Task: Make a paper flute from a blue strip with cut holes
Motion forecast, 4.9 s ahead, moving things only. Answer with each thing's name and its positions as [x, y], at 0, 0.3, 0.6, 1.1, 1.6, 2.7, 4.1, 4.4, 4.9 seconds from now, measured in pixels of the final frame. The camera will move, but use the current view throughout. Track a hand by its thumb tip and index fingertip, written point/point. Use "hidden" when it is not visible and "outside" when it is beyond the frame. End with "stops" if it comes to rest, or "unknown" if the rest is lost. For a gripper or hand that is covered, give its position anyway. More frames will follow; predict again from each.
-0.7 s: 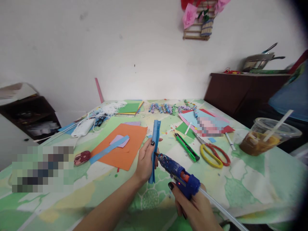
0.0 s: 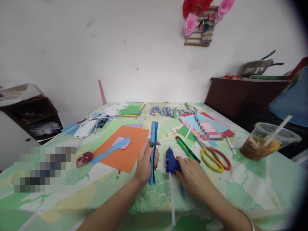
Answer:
blue paper tube with holes: [153, 153] [158, 155] [161, 158] [162, 158] [161, 157] [162, 157] [176, 146] [174, 146] [177, 146]
left hand: [154, 143]/[159, 144] [158, 145]/[164, 148] [163, 148]/[168, 152] [165, 149]/[168, 156] [164, 149]/[169, 150] [165, 164]/[171, 150] [172, 157]/[178, 156] [171, 156]/[175, 155] [172, 160]/[176, 149]
right hand: [180, 169]/[177, 163] [176, 155]/[173, 153] [169, 132]/[162, 134] [169, 133]/[164, 132] [165, 144]/[171, 127] [165, 147]/[172, 127] [177, 143]/[193, 123] [175, 144]/[192, 123] [181, 140]/[192, 124]

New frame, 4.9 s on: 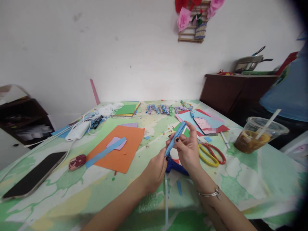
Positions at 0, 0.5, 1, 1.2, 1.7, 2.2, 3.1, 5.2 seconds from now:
blue paper tube with holes: [172, 144] [176, 144] [173, 143] [173, 142] [172, 140] [172, 140] [161, 136] [160, 138]
left hand: [168, 158]/[171, 147] [169, 162]/[172, 143] [160, 159]/[170, 143] [160, 157]/[170, 142] [160, 156]/[167, 142] [160, 155]/[167, 141] [157, 150]/[155, 141] [160, 149]/[162, 149]
right hand: [176, 137]/[187, 121] [186, 131]/[179, 130] [180, 130]/[177, 131] [179, 131]/[176, 131] [175, 136]/[173, 135] [175, 133]/[173, 134] [163, 131]/[162, 128] unknown

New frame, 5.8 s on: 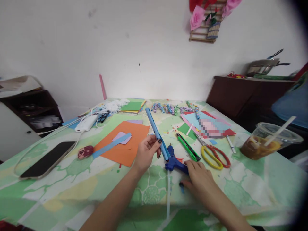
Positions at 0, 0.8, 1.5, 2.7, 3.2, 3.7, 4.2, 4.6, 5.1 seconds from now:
blue paper tube with holes: [157, 134] [157, 134] [160, 135] [158, 135] [156, 134] [155, 133] [157, 134] [155, 133] [150, 132]
blue hot glue gun: [173, 162] [196, 154] [183, 158] [182, 163] [184, 166] [185, 169] [184, 164] [185, 169] [186, 173]
right hand: [186, 177]/[184, 166] [191, 163]/[188, 164] [180, 167]/[178, 173] [179, 172]/[178, 176] [180, 174]/[179, 182] [181, 178]/[180, 184] [179, 173]/[178, 179] [180, 176]/[179, 184] [181, 183]/[179, 188]

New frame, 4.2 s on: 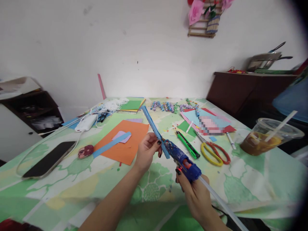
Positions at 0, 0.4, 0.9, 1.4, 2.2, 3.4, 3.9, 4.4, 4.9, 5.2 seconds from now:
blue paper tube with holes: [156, 132] [153, 131] [149, 130] [150, 130] [146, 130] [143, 129] [148, 131] stops
blue hot glue gun: [182, 161] [184, 166] [185, 170] [185, 170] [184, 171] [171, 159] [169, 158] stops
left hand: [161, 141]/[161, 139] [159, 139]/[158, 137] [155, 136]/[154, 136] [156, 137]/[155, 135] [153, 135]/[151, 134] [149, 133]/[146, 133] [153, 135]/[152, 133] [152, 136]/[152, 135] [153, 139]/[155, 144] [153, 139]/[154, 143]
right hand: [178, 171]/[177, 176] [179, 173]/[178, 181] [180, 180]/[178, 185] [180, 178]/[181, 187] [179, 180]/[179, 187] [175, 164]/[175, 154] [163, 153]/[159, 148] [163, 153]/[158, 152] [165, 157]/[163, 158] [165, 157]/[163, 156]

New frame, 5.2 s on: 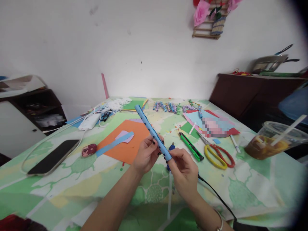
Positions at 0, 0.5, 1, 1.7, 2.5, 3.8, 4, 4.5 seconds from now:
blue paper tube with holes: [154, 133] [152, 136] [150, 136] [152, 138] [155, 134] [153, 135] [156, 136] [155, 141]
left hand: [159, 140]/[159, 144] [154, 140]/[157, 140] [151, 138]/[156, 138] [150, 138]/[155, 137] [161, 145]/[164, 145] [158, 142]/[160, 142] [156, 138]/[157, 135] [151, 134]/[151, 133]
right hand: [170, 158]/[168, 157] [168, 159]/[168, 160] [167, 160]/[169, 160] [169, 161]/[170, 160] [170, 158]/[168, 153] [167, 161]/[168, 159] [168, 160]/[169, 160] [169, 164]/[170, 164]

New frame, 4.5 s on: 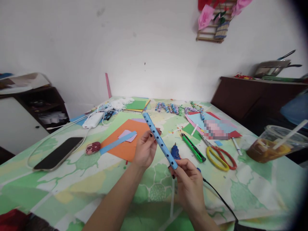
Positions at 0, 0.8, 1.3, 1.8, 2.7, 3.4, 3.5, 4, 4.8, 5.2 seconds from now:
blue paper tube with holes: [160, 141] [159, 148] [160, 155] [165, 148] [156, 144] [149, 144] [148, 144] [150, 145] stops
blue hot glue gun: [177, 158] [177, 158] [177, 158] [177, 158] [178, 162] [193, 174] [193, 181] [180, 185] [178, 182] [178, 182]
left hand: [157, 134]/[156, 132] [150, 131]/[151, 129] [148, 133]/[146, 124] [161, 137]/[162, 129] [152, 131]/[153, 127] [145, 131]/[146, 125] [145, 130]/[145, 125] [147, 132]/[148, 127] [150, 133]/[149, 129] [150, 133]/[150, 129]
right hand: [173, 164]/[174, 164] [172, 175]/[173, 175] [175, 182]/[174, 182] [179, 178]/[179, 178] [186, 169]/[185, 160] [193, 189]/[181, 179] [188, 195]/[178, 190] [180, 196]/[176, 192] [178, 194]/[175, 188] [177, 193]/[174, 188]

